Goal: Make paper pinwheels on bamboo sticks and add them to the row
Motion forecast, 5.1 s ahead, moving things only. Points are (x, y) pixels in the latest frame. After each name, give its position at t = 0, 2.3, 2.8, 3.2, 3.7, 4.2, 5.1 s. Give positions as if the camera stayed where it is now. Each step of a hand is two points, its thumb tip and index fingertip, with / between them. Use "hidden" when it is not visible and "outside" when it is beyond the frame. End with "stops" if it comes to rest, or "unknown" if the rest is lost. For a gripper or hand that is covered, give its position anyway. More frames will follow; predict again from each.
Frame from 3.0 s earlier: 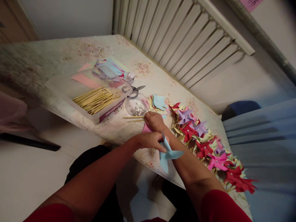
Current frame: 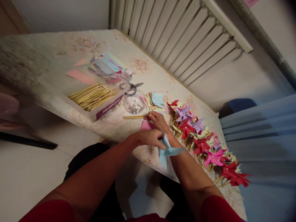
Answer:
light blue paper pinwheel: (167, 151) (167, 151) (167, 151) (167, 151) (167, 151) (167, 151) (171, 161)
thin bamboo stick: (150, 113) hidden (157, 112) (158, 113) (158, 113) (158, 113) (180, 158)
left hand: (165, 150)/(164, 146) (165, 150)/(164, 146) (165, 151)/(163, 146) (166, 151)/(164, 146) (165, 151)/(163, 146) (165, 151)/(163, 146) (171, 161)/(169, 155)

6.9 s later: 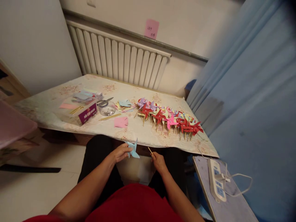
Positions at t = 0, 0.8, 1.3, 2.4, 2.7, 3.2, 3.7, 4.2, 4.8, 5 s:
light blue paper pinwheel: (133, 149) (133, 148) (133, 150) (133, 149) (133, 149) (133, 149) (133, 140) (131, 134) stops
thin bamboo stick: (151, 152) (153, 149) (154, 144) (156, 143) (155, 143) (155, 142) (155, 143) (151, 138) stops
left hand: (134, 149)/(135, 148) (134, 148)/(135, 147) (134, 149)/(136, 148) (134, 149)/(134, 147) (134, 149)/(134, 147) (133, 149)/(134, 147) (133, 140)/(133, 140) (132, 134)/(133, 133) stops
right hand: (152, 154)/(149, 157) (152, 151)/(149, 149) (153, 144)/(151, 139) (156, 141)/(155, 143) (156, 141)/(155, 143) (155, 141)/(154, 142) (155, 141)/(154, 143) (152, 136)/(151, 138) stops

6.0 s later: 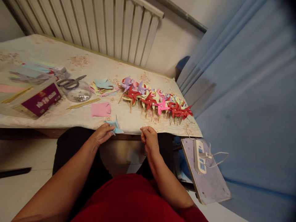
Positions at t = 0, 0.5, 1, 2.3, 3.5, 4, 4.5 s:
light blue paper pinwheel: (116, 127) (115, 127) (116, 127) (116, 127) (133, 137) stops
thin bamboo stick: (142, 130) (143, 130) (143, 130) (144, 131) (139, 135) (137, 138) (136, 138)
left hand: (117, 127)/(117, 125) (117, 127)/(117, 126) (117, 128)/(116, 126) (117, 127)/(116, 126) (134, 137)/(133, 137) (134, 139)/(132, 138) (135, 139)/(131, 138)
right hand: (143, 128)/(142, 130) (142, 129)/(141, 128) (143, 129)/(141, 128) (144, 130)/(142, 129) (140, 135)/(140, 131) (137, 141)/(139, 138) (136, 140)/(138, 139)

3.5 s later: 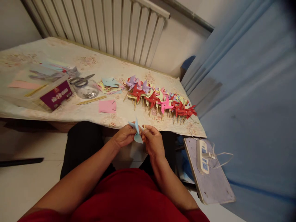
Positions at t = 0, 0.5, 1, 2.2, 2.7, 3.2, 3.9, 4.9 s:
right hand: (144, 130)/(143, 127) (140, 135)/(142, 133) (139, 134)/(141, 133) stops

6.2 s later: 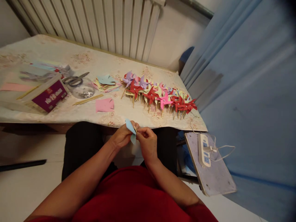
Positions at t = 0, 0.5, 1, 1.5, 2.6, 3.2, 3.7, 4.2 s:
light blue paper pinwheel: (132, 131) (131, 130) (138, 127) (136, 117) (141, 115) (140, 116) stops
thin bamboo stick: (136, 131) (136, 133) (139, 135) (140, 129) (144, 128) stops
left hand: (137, 131)/(133, 129) (137, 130)/(134, 128) (139, 126)/(138, 125) (139, 116)/(136, 117) (137, 115)/(136, 118) (137, 117)/(134, 119) stops
right hand: (135, 131)/(137, 132) (135, 132)/(136, 132) (138, 133)/(139, 132) (141, 132)/(140, 133) (144, 129)/(144, 131) stops

